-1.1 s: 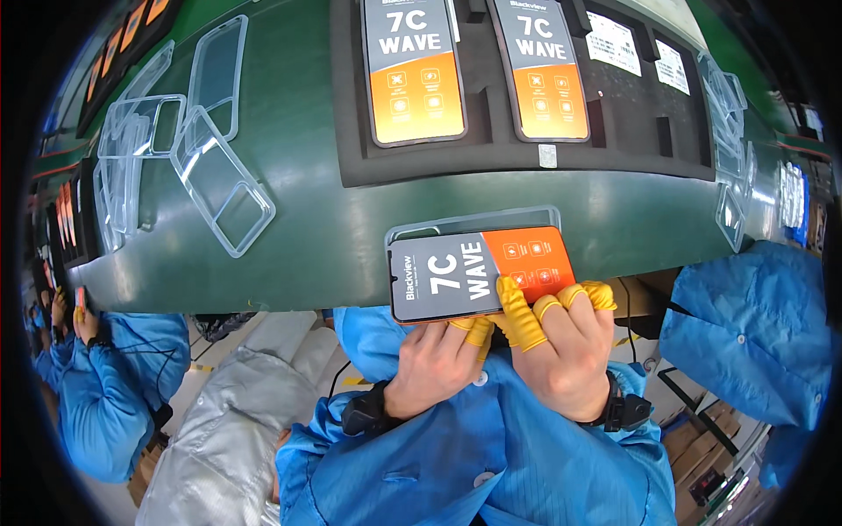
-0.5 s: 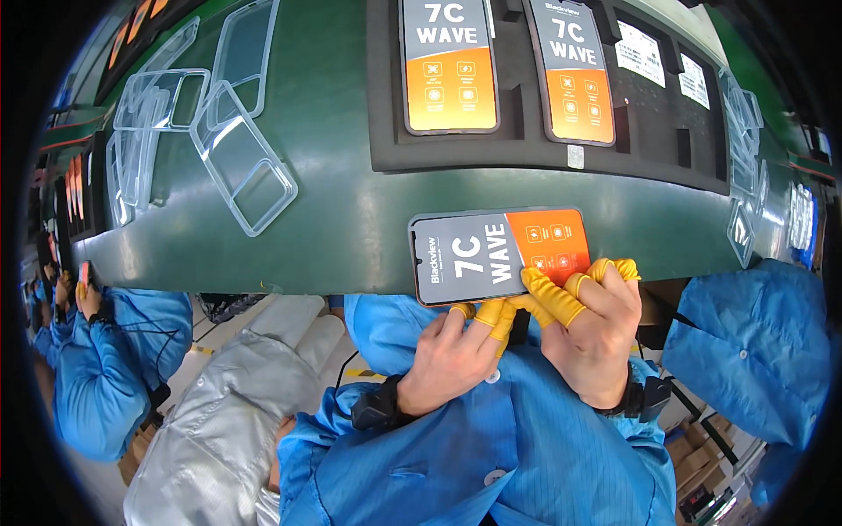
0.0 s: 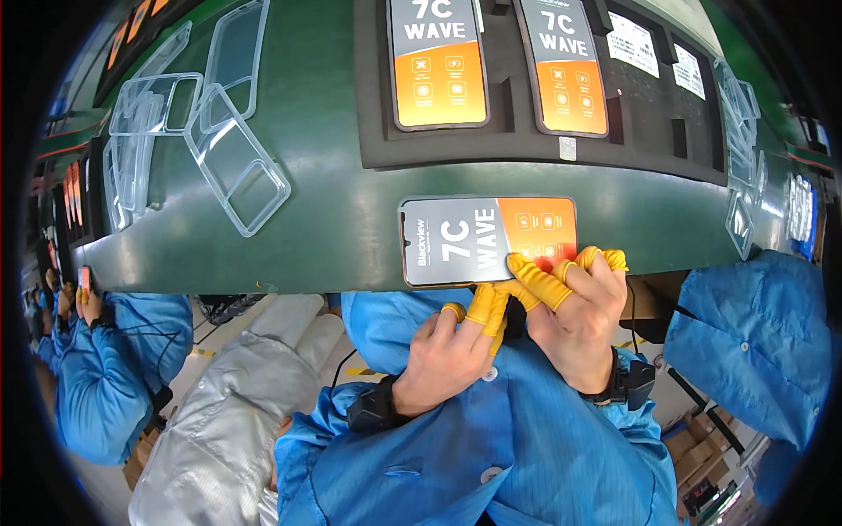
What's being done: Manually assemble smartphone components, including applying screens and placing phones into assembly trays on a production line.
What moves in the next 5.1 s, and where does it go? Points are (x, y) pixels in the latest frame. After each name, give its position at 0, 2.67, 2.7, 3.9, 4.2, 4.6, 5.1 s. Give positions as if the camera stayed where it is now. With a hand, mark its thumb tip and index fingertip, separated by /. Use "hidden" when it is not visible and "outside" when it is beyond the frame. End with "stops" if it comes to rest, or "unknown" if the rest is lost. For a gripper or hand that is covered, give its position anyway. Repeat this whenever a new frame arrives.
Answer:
orange smartphone with printed screen film: (489, 241) (585, 194) (583, 184) (454, 142) (469, 127) (465, 150) (486, 133)
clear phone case: (488, 241) (585, 184) (583, 175) (454, 135) (469, 122) (464, 145) (485, 127)
left hand: (490, 324)/(488, 300) (457, 249)/(421, 182) (453, 249)/(413, 177) (333, 145)/(320, 120) (320, 162)/(322, 112) (328, 170)/(328, 127) (334, 161)/(310, 143)
right hand: (526, 295)/(522, 263) (610, 242)/(575, 187) (607, 236)/(571, 181) (522, 199)/(535, 144) (551, 178)/(544, 124) (537, 211)/(538, 154) (556, 194)/(561, 151)

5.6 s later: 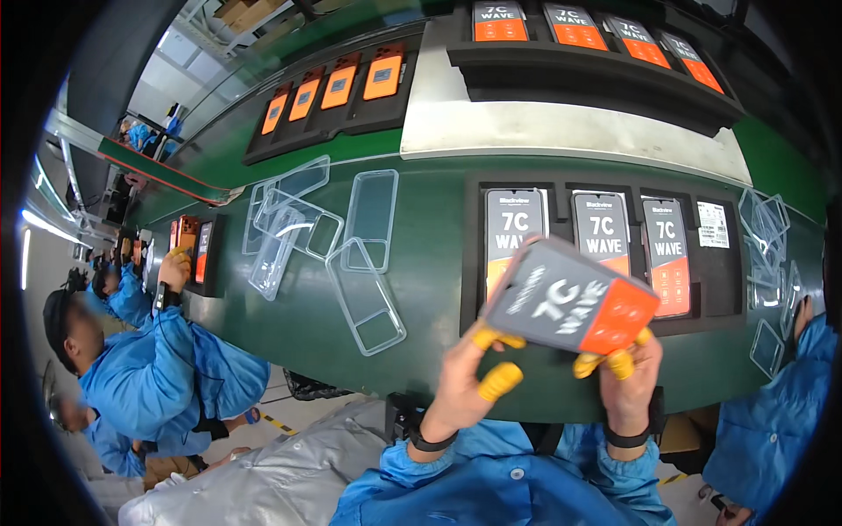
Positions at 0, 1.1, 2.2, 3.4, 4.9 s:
orange smartphone with printed screen film: (572, 300) (706, 278) (723, 258) (707, 59) (709, 57)
clear phone case: (572, 297) (706, 278) (723, 258) hidden hidden
black foam phone tray: (605, 256) (605, 256) (617, 252) (608, 37) (611, 35)
left hand: (515, 372)/(511, 334) (546, 404)/(548, 374) (466, 305)/(452, 288) (466, 5)/outside (274, 146)/(279, 137)
right hand: (613, 352)/(604, 328) (725, 319)/(730, 301) (747, 287)/(748, 287) (743, 75)/(751, 78) (350, 170)/(345, 158)

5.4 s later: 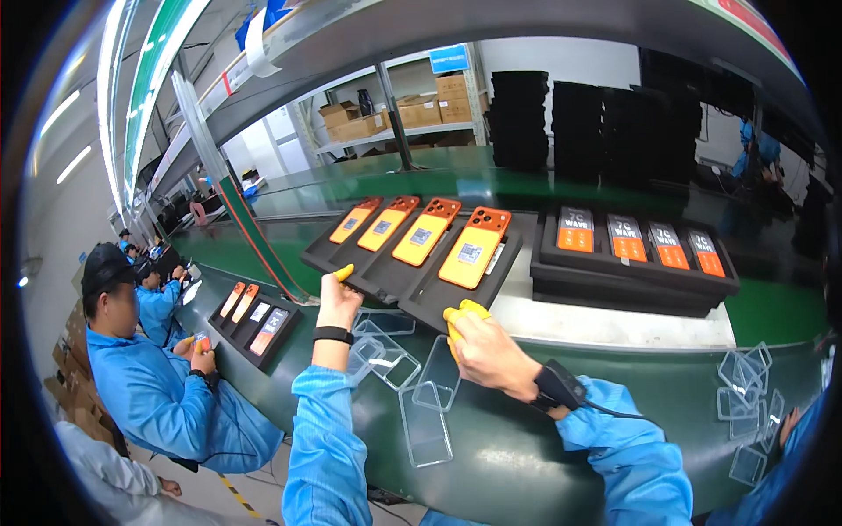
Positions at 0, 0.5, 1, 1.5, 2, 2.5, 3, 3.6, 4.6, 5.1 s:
black foam phone tray: (410, 255) (534, 349) (601, 430) stops
orange smartphone with printed screen film: (354, 221) (416, 280) (519, 380) (523, 391) (523, 391) (523, 391) (523, 391) (527, 400) (520, 457) (539, 445)
clear phone case: hidden hidden hidden hidden hidden (752, 440) (510, 466) (479, 468) (513, 430) (536, 438)
orange smartphone with printed screen film: (388, 224) (497, 299) (597, 394) stops
left hand: (348, 266)/(352, 256) (428, 396)/(435, 378) (532, 486)/(538, 459) (544, 490)/(550, 477) outside/(561, 521) outside/(571, 522) (500, 460)/(518, 445) (481, 464)/(496, 456) (502, 457)/(489, 428) (529, 474)/(523, 444)
right hand: (460, 347)/(459, 333) (621, 471)/(627, 458) (669, 515)/(680, 493) (745, 428)/(747, 418) (749, 425)/(737, 422) (755, 455)/(754, 443) (540, 494)/(542, 477) (539, 381)/(556, 372) (558, 466)/(552, 442) (552, 476)/(548, 446)

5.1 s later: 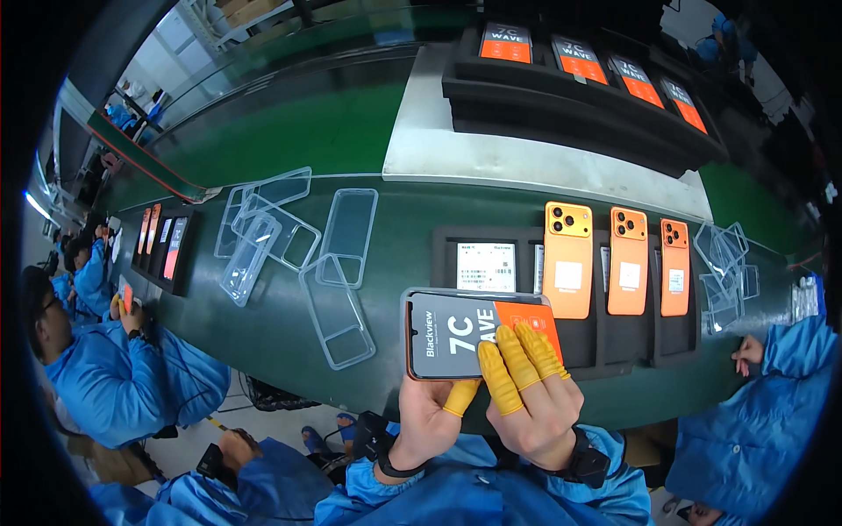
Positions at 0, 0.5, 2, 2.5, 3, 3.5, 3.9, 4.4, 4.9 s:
orange smartphone with printed screen film: (482, 335) (498, 335) (527, 337) (529, 329) (507, 322) (556, 323) (582, 320) (519, 307) (502, 295)
clear phone case: (475, 326) (495, 332) (521, 334) (521, 325) (499, 319) (546, 319) (569, 317) (507, 305) (487, 306)
left hand: (474, 378)/(458, 338) (416, 363)/(413, 303) (437, 345)/(445, 318) (445, 349)/(447, 316) (438, 320)/(414, 283) (527, 353)/(510, 290) (504, 381)/(509, 345) (437, 387)/(405, 335) (444, 379)/(439, 354)
right hand: (505, 382)/(493, 343) (513, 383)/(500, 345) (567, 372)/(582, 295) (553, 378)/(575, 301) (539, 390)/(559, 324) (535, 373)/(543, 328) (540, 369)/(545, 338) (509, 347)/(533, 299) (659, 301)/(665, 293)

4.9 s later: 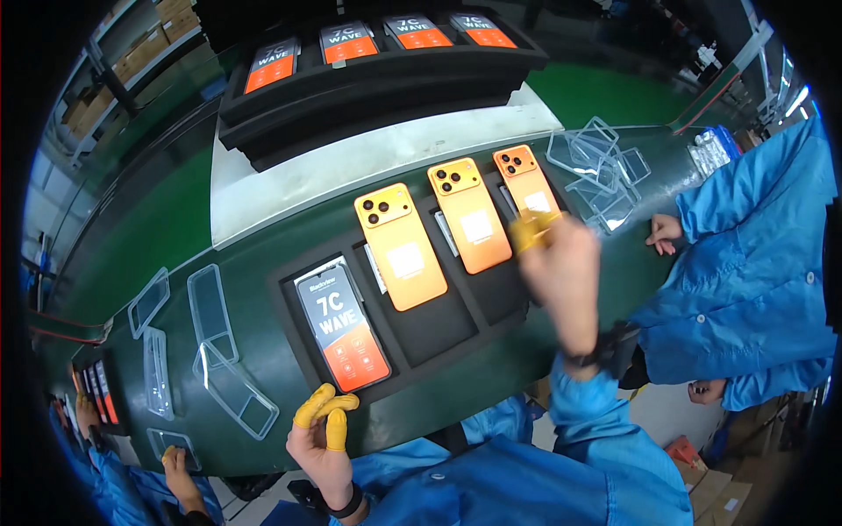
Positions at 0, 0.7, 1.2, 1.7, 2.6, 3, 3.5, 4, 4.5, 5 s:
orange smartphone with printed screen film: (401, 247) (401, 247) (400, 251) (371, 241) (299, 360) (306, 352) (349, 346) (356, 338) (375, 351) (385, 359)
clear phone case: hidden (496, 209) (333, 380) (298, 365) (304, 357) (311, 347) (354, 340) (362, 333) (388, 340) (398, 347)
left hand: (338, 410)/(324, 390) (329, 405)/(322, 380) (322, 391)/(335, 364) (311, 382)/(281, 359) (295, 407)/(278, 361) (292, 398)/(265, 364) (294, 399)/(283, 373) (300, 387)/(282, 356) (300, 363)/(286, 333) (308, 377)/(306, 346)
right hand: (522, 238)/(527, 226) (548, 233)/(538, 206) (421, 261)/(437, 232) (393, 255)/(398, 223) (340, 417)/(311, 385) (381, 372)/(375, 319) (425, 353)/(411, 296) (438, 342)/(423, 286) (470, 345)/(454, 280) (481, 344)/(460, 281)

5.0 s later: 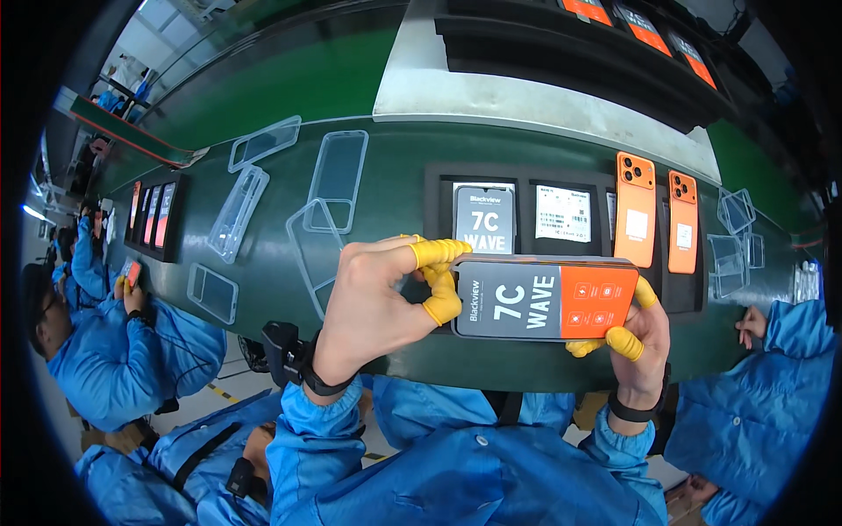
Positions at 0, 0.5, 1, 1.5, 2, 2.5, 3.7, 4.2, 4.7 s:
orange smartphone with printed screen film: (546, 299) (536, 292) (509, 273) (515, 295) (515, 286) (519, 281) (571, 249) (583, 241) (563, 245)
clear phone case: (546, 295) (534, 292) (508, 271) (516, 290) (516, 281) (520, 277) (569, 248) (583, 239) (563, 245)
left hand: (439, 282)/(458, 249) (456, 279)/(466, 246) (425, 286)/(435, 262) (425, 285)/(438, 264) (430, 272)/(440, 253) (441, 275)/(449, 251) (501, 327)/(504, 295) (496, 309)/(501, 280) (487, 353)/(493, 304)
right hand: (612, 329)/(614, 263) (603, 314)/(591, 260) (576, 315)/(582, 252) (611, 321)/(599, 281) (608, 309)/(606, 279) (593, 300)/(591, 280) (557, 326)/(570, 288) (561, 319)/(579, 288) (584, 307)/(589, 278)

